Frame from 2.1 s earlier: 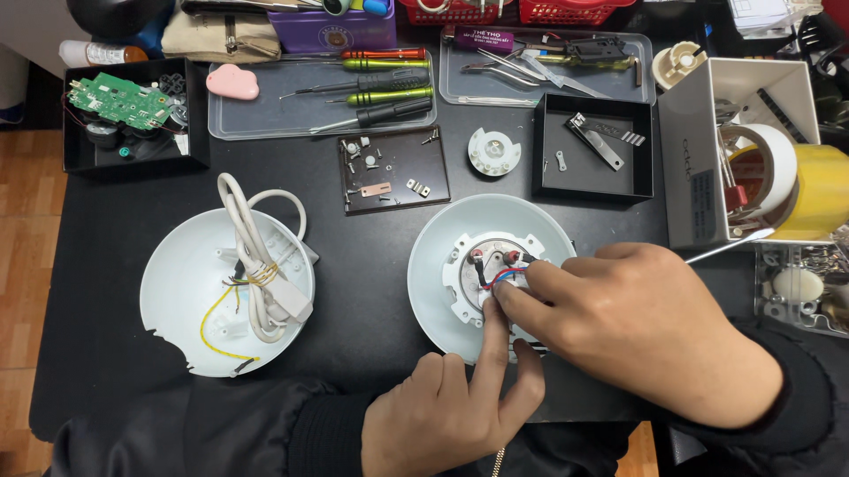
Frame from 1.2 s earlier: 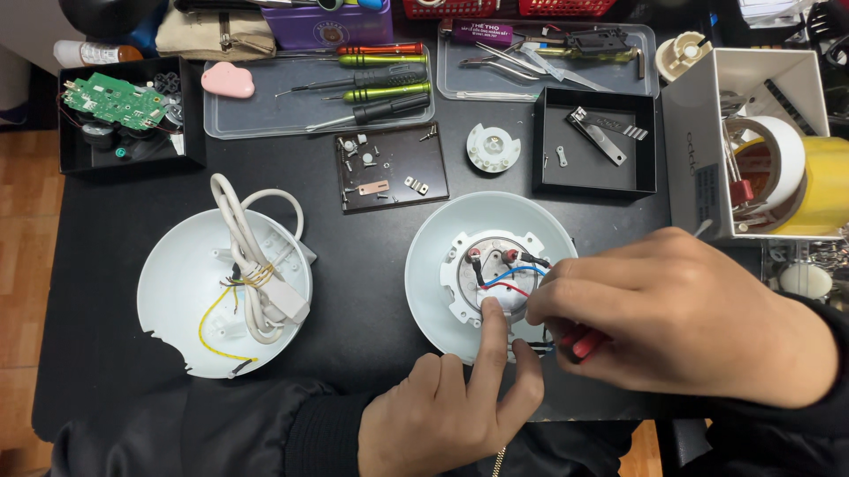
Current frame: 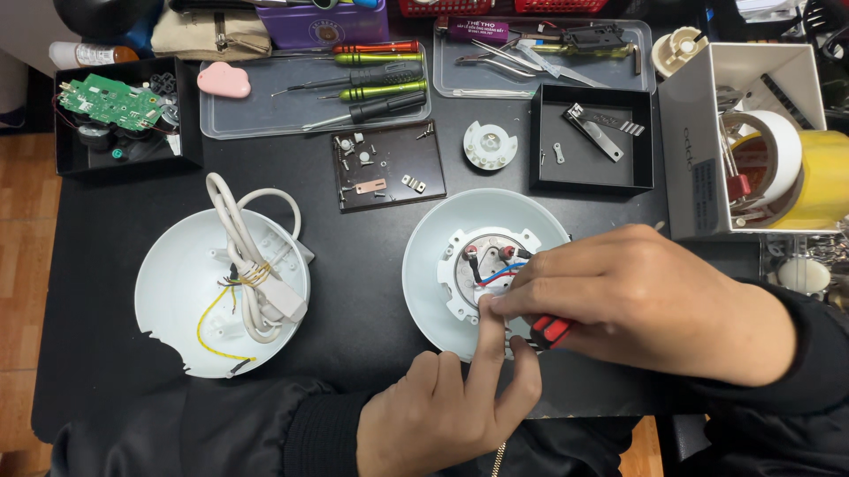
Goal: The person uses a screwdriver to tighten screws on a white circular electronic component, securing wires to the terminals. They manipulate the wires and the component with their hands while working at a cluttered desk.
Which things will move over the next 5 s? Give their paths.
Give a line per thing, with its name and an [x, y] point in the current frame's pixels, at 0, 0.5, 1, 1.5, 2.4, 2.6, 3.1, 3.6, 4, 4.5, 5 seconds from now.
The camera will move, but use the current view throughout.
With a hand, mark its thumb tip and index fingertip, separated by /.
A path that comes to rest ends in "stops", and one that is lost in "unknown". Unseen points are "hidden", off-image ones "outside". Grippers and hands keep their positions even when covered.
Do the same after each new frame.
red and black screwdriver: [554, 329] [550, 305] [552, 293] [548, 289] stops
left hand: [499, 352]/[510, 347] [507, 347]/[508, 346] [502, 348]/[508, 345] [501, 348]/[507, 346] [506, 348]/[515, 332] [511, 343]/[512, 310] [493, 347]/[504, 307] [494, 346]/[503, 302] [500, 331]/[505, 295] [497, 341]/[502, 299] [506, 345]/[502, 297]
right hand: [529, 334]/[494, 303] [540, 296]/[500, 286] [560, 275]/[503, 279] [553, 270]/[503, 281] [551, 277]/[506, 279] [545, 282]/[508, 279] [544, 286]/[509, 278] [536, 281]/[521, 278] [550, 279]/[513, 278] [540, 290]/[521, 279] [546, 284]/[519, 281]

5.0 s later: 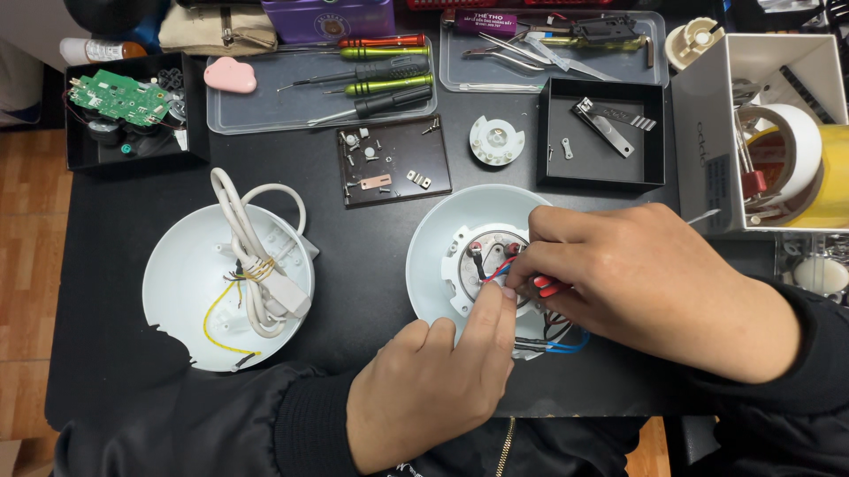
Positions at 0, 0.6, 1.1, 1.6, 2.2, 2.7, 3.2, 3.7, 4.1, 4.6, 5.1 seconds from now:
red and black screwdriver: [552, 285] [549, 284] [548, 285] [540, 288] [651, 284] [581, 284] [582, 272] [581, 270] [580, 271] [580, 272] [579, 282]
red and blue wires: [504, 268] [503, 268] [503, 266] [501, 268] [528, 268] stops
right hand: [551, 283]/[523, 280] [558, 285]/[523, 283] [563, 279]/[520, 280] [544, 283]/[527, 278] [664, 294]/[644, 238] [578, 311]/[614, 267] [586, 295]/[623, 237] [582, 296]/[619, 237] [584, 297]/[617, 251] [588, 294]/[615, 249] [578, 297]/[610, 261]

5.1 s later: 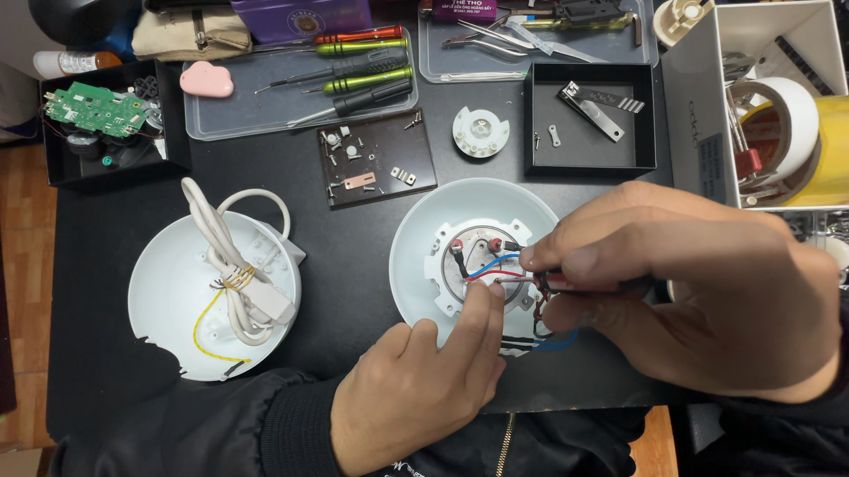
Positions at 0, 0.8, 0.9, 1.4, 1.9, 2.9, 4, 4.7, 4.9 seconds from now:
red and black screwdriver: [554, 281] [561, 274] [540, 273] [533, 268] [602, 252] [705, 229] [716, 243] stops
left hand: [493, 339]/[494, 286] [494, 342]/[492, 290] [493, 340]/[493, 291] [487, 333]/[490, 290] [482, 339]/[487, 295] [474, 347]/[490, 295] [477, 335]/[490, 292] [478, 325]/[489, 294] [480, 325]/[490, 292]
right hand: [557, 296]/[584, 258] [528, 300]/[514, 287] [563, 297]/[517, 304] [539, 287]/[527, 294] [556, 291]/[542, 305] [548, 269]/[527, 272] [564, 262]/[553, 277] [557, 261]/[552, 281] [557, 263]/[547, 277]

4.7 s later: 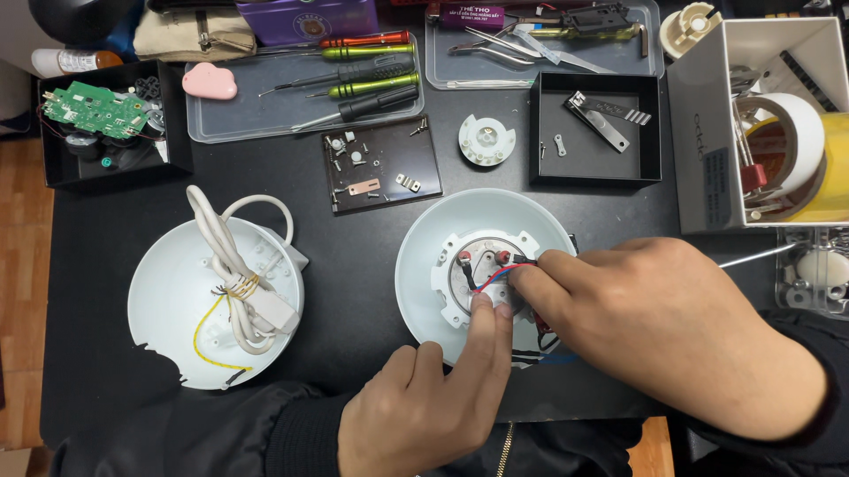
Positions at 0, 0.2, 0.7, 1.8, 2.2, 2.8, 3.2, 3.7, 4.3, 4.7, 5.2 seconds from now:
red and black screwdriver: [727, 262] [727, 263] [727, 264] [712, 258] [705, 253] [703, 247] [543, 311] [542, 313] [704, 240] stops
left hand: [487, 339]/[498, 307] [489, 339]/[499, 305] [490, 332]/[499, 304] [491, 347]/[503, 305] [500, 345]/[503, 318] [497, 348]/[499, 328] stops
right hand: [564, 273]/[559, 294] [564, 276]/[555, 290] [565, 274]/[561, 294] [558, 273]/[534, 288] [559, 278]/[538, 295] [559, 271]/[549, 294] [531, 288]/[540, 284] [536, 284]/[533, 286] [550, 278]/[530, 290] stops

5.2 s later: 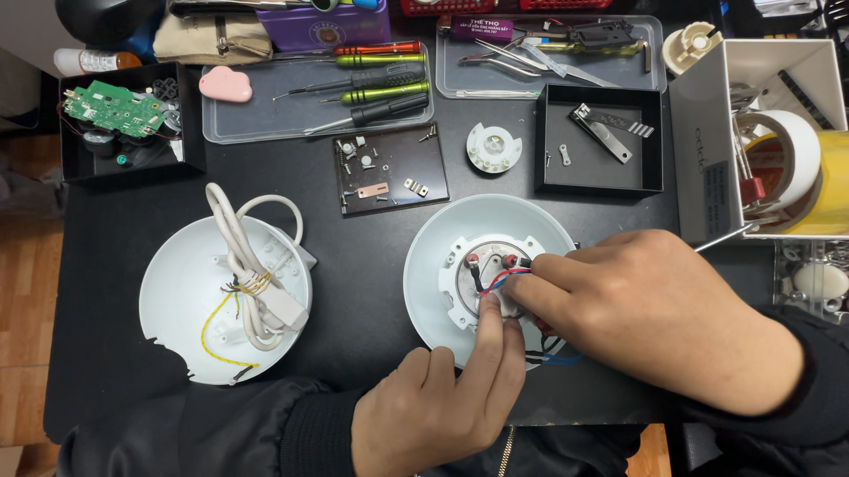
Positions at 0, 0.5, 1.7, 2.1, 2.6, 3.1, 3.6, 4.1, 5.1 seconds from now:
red and black screwdriver: [703, 246] [546, 318] [550, 322] [550, 318] [631, 309] [732, 298] [585, 313] [577, 312] [642, 208]
small metal screw: hidden hidden hidden hidden hidden [508, 295] [510, 295] [510, 295] [492, 257]
right hand: [557, 279]/[538, 290] [533, 298]/[546, 291] [546, 289]/[526, 294] [537, 296]/[520, 285] [542, 307]/[553, 299] [797, 326]/[723, 270] [593, 365]/[626, 293] [574, 350]/[596, 300] unknown

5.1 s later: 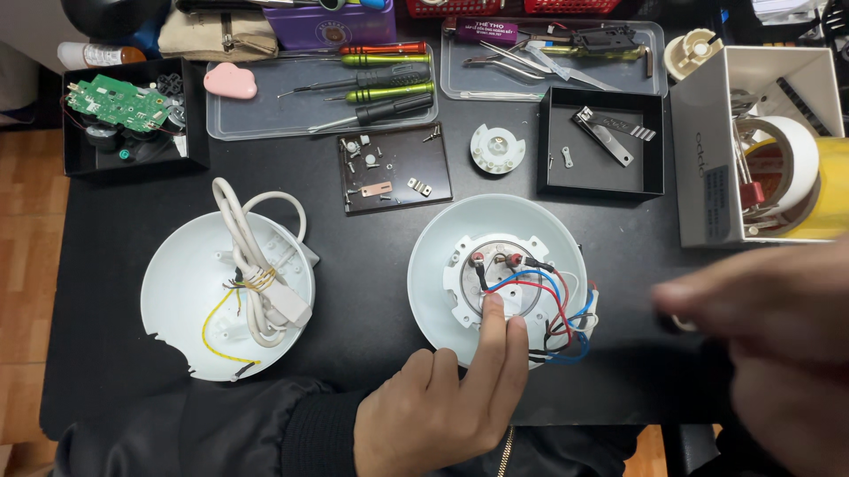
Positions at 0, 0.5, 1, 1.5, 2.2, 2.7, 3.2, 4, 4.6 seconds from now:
red and black screwdriver: [650, 210] [677, 167] [660, 155] [656, 162] [674, 170] [580, 329] [722, 241] [714, 235] [707, 230]
red and blue wires: [525, 277] [525, 277] [525, 277] [525, 277] [525, 277] [512, 279] [507, 281] [509, 275] [510, 274]

